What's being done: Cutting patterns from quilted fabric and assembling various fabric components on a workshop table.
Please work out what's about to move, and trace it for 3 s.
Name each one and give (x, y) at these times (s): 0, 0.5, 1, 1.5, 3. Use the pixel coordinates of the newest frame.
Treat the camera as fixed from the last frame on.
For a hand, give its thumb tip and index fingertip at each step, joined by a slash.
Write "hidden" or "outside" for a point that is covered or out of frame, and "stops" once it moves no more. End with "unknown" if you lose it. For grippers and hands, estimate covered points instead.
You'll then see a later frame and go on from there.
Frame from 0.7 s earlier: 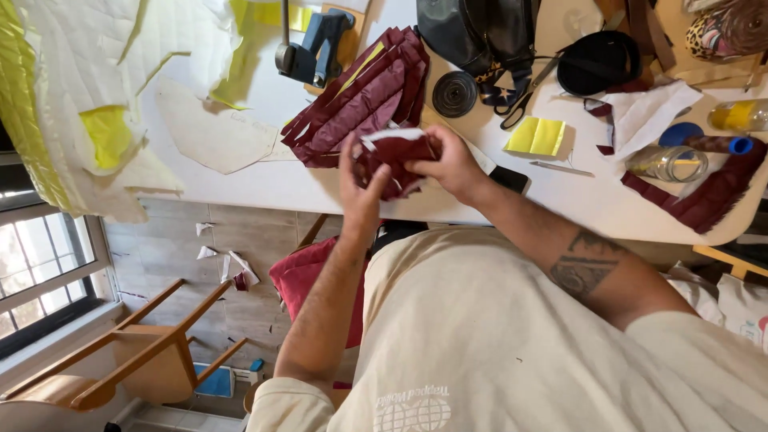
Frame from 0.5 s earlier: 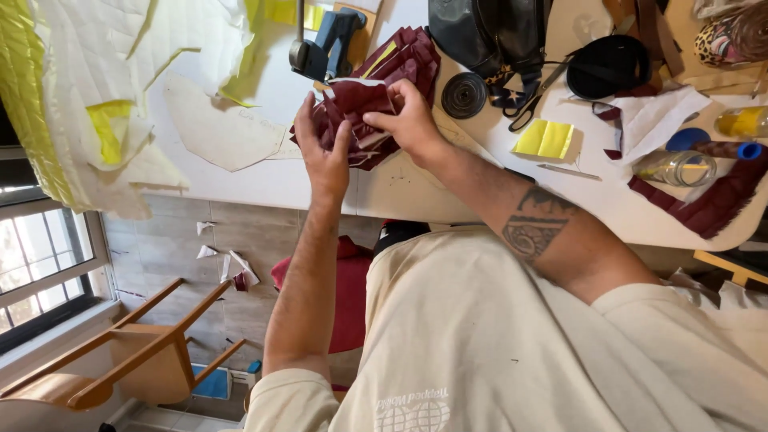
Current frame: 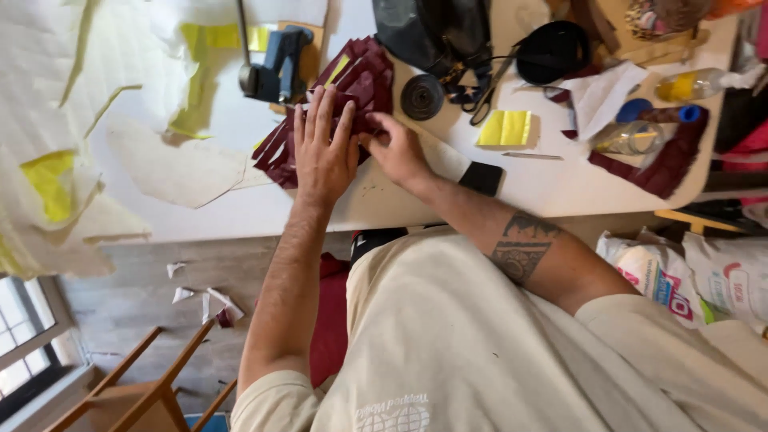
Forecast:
bunch of small maroon quilted pieces: (342, 124) (354, 103) stops
maroon and white fabric scrap: (601, 97) (601, 97) (622, 90) (528, 235) (636, 119)
maroon and white fabric scrap: hidden hidden hidden (506, 241) (434, 251)
left hand: (355, 128)/(349, 98) (384, 120)/(369, 86) (433, 138)/(404, 95) (506, 228)/(529, 207) (419, 252)/(421, 243)
right hand: (360, 133)/(370, 109) (454, 191)/(454, 179) (552, 129)/(592, 99) (550, 241)/(539, 242) (606, 163)/(623, 145)

